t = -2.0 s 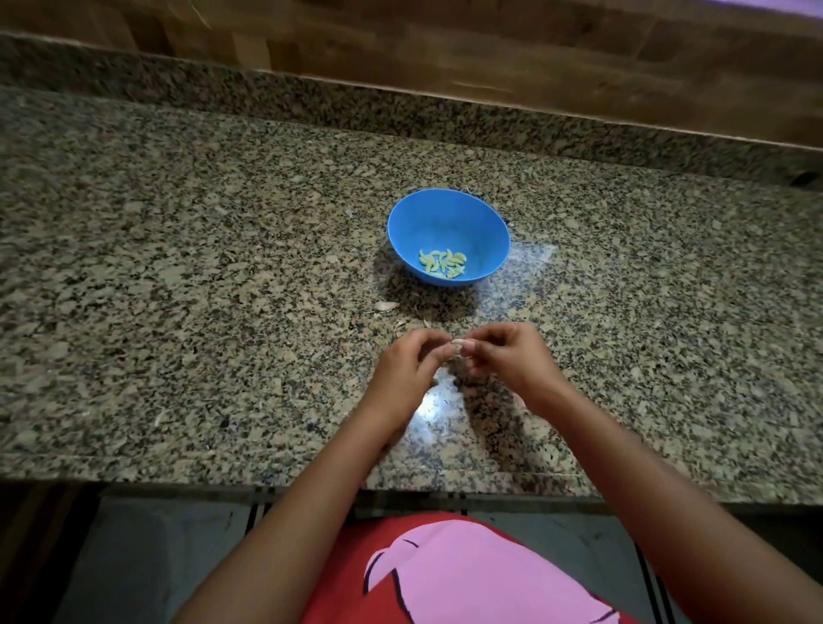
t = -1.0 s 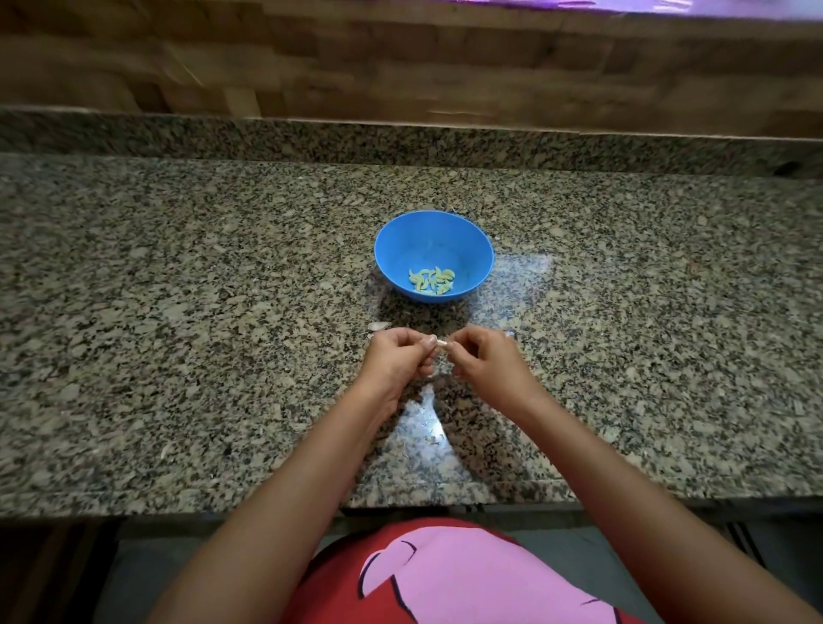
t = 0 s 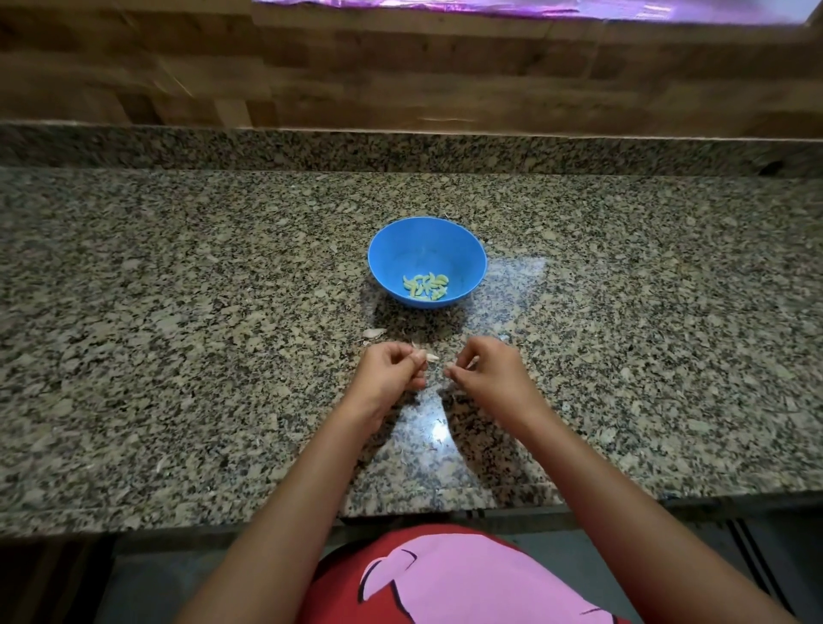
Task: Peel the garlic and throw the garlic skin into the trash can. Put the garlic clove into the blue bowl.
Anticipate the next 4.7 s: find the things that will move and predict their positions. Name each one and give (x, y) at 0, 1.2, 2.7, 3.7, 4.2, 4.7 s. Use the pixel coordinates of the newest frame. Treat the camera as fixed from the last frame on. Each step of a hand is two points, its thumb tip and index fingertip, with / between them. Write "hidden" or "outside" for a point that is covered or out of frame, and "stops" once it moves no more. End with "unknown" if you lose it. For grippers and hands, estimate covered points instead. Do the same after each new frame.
slim garlic clove: (450, 367) (458, 349) (458, 349) hidden hidden hidden
papery garlic skin: (428, 356) (415, 369) (359, 407) outside outside outside
left hand: (421, 354)/(426, 360) (416, 368)/(417, 367) (353, 407)/(361, 403) outside outside outside
right hand: (446, 364)/(457, 367) (456, 362)/(463, 343) (381, 460)/(363, 406) outside outside outside

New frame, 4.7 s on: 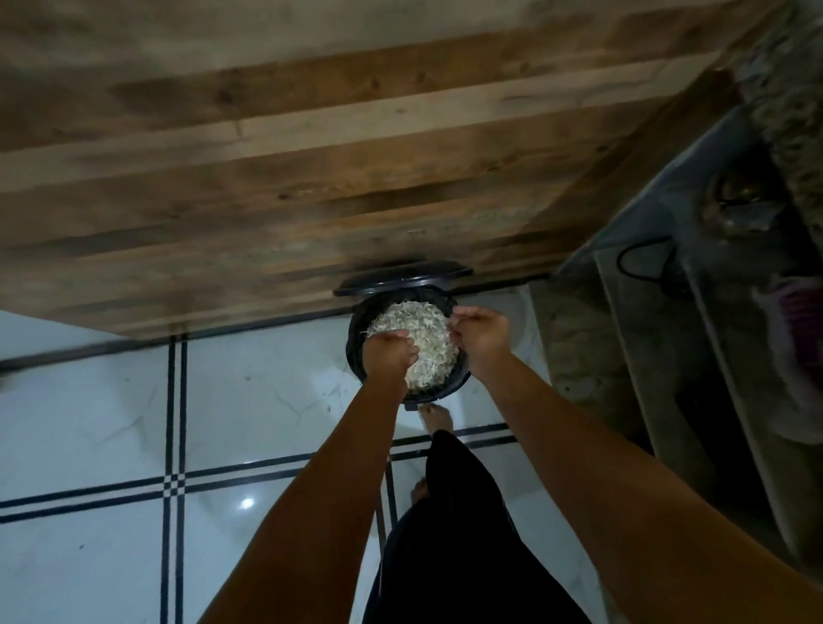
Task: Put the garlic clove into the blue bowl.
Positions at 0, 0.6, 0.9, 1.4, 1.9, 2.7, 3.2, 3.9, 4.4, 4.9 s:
left hand: (404, 344)/(409, 339) outside unknown
right hand: (453, 325)/(452, 315) outside unknown

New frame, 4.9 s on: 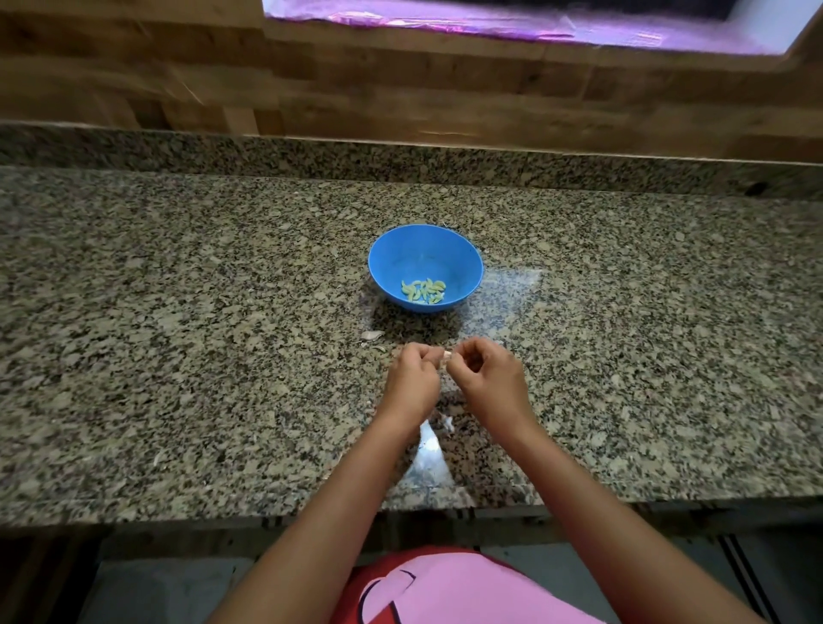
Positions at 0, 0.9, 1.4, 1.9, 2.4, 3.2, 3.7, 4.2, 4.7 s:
small garlic clove: (446, 355) (441, 372) (445, 369) (446, 370) (456, 372) (470, 346) hidden hidden hidden
papery garlic skin: hidden hidden hidden hidden (412, 363) (427, 375) (394, 384) (384, 403) (402, 402)
left hand: (434, 349)/(439, 355) (439, 369)/(443, 363) (443, 370)/(446, 361) (439, 373)/(442, 373) (414, 356)/(411, 348) (427, 370)/(428, 368) (388, 382)/(390, 372) (381, 402)/(382, 393) (483, 405)/(450, 348)
right hand: (449, 355)/(450, 364) (443, 373)/(445, 373) (443, 369)/(456, 364) (450, 368)/(445, 367) (456, 371)/(453, 367) (471, 349)/(474, 337) (399, 413)/(415, 360) (419, 421)/(395, 382) (481, 364)/(490, 331)

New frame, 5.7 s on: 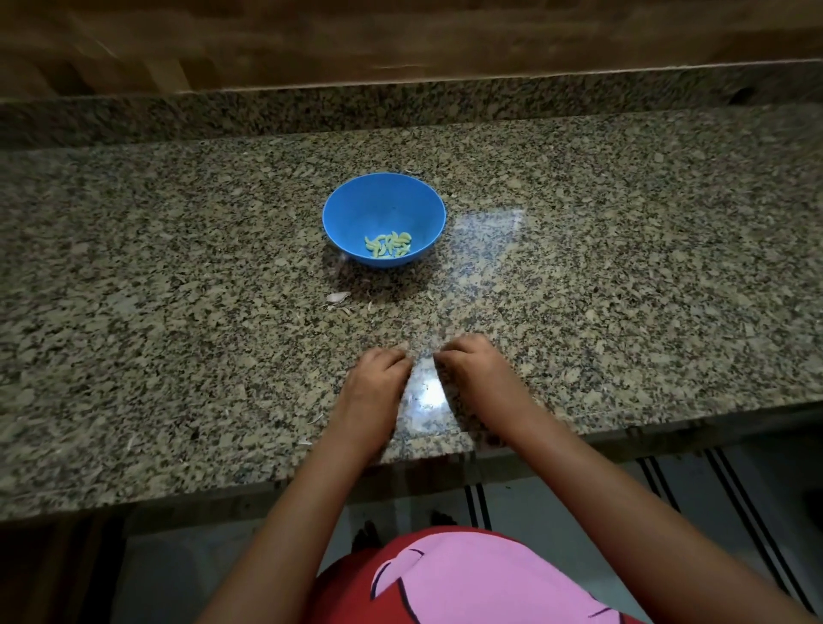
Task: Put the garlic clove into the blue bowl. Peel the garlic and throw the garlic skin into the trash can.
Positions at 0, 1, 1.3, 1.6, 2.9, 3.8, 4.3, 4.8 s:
small garlic clove: hidden hidden hidden hidden hidden (416, 275) (397, 249) hidden
papery garlic skin: (409, 354) outside outside outside hidden hidden hidden hidden
white garlic clove: (338, 296) (338, 296) (338, 296) (338, 296) (338, 296) hidden hidden (355, 301)
left hand: (394, 381)/(407, 355) outside outside outside (77, 422)/(56, 423) (346, 297)/(350, 289) (341, 295)/(338, 277) (352, 299)/(351, 296)
right hand: (449, 367)/(431, 343) outside outside outside (131, 399)/(133, 391) (418, 278)/(421, 285) (398, 245)/(394, 257) (374, 302)/(375, 301)

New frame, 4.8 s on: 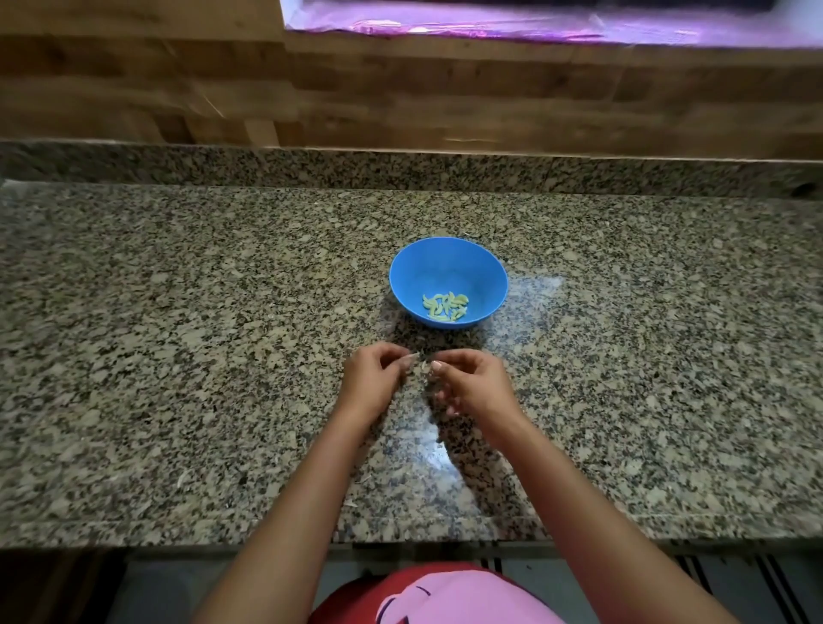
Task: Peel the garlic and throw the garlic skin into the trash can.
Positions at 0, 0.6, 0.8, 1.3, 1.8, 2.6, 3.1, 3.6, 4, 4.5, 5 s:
white garlic clove: (411, 359) (422, 372) (423, 378) (423, 372) (395, 366) (386, 365) (417, 377) (418, 399) (449, 401) (454, 404) (451, 395)
left hand: (409, 357)/(407, 353) (417, 379)/(420, 371) (418, 385)/(420, 375) (417, 367)/(419, 366) (391, 366)/(395, 360) (388, 371)/(381, 356) (412, 374)/(420, 363) (419, 397)/(422, 385) (442, 393)/(448, 388) (445, 393)/(450, 402) (443, 391)/(449, 392)
right hand: (433, 365)/(433, 362) (423, 367)/(421, 372) (424, 373)/(422, 380) (430, 368)/(421, 369) (433, 359)/(431, 362) (398, 360)/(394, 363) (451, 377)/(446, 377) (474, 382)/(457, 380) (456, 398)/(448, 398) (466, 405)/(471, 392) (467, 397)/(452, 394)

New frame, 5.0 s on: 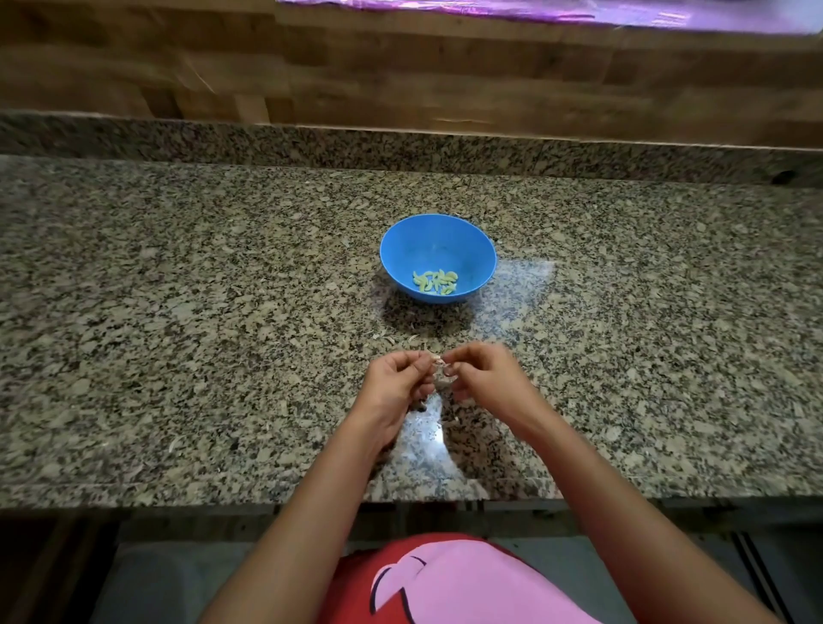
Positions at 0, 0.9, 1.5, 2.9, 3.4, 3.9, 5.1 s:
white garlic clove: (438, 362) (440, 362) (448, 358) (480, 338) hidden hidden hidden
papery garlic skin: hidden hidden hidden (414, 368) (377, 372) (385, 376) hidden
left hand: (431, 360)/(437, 361) (435, 359)/(439, 359) (453, 354)/(447, 361) (412, 369)/(410, 366) (374, 367)/(373, 365) (384, 371)/(384, 370) (402, 322)/(402, 315)
right hand: (455, 366)/(440, 363) (449, 356)/(445, 356) (447, 361)/(446, 356) (470, 340)/(474, 324) (385, 373)/(390, 332) (414, 391)/(411, 385) (444, 342)/(438, 334)

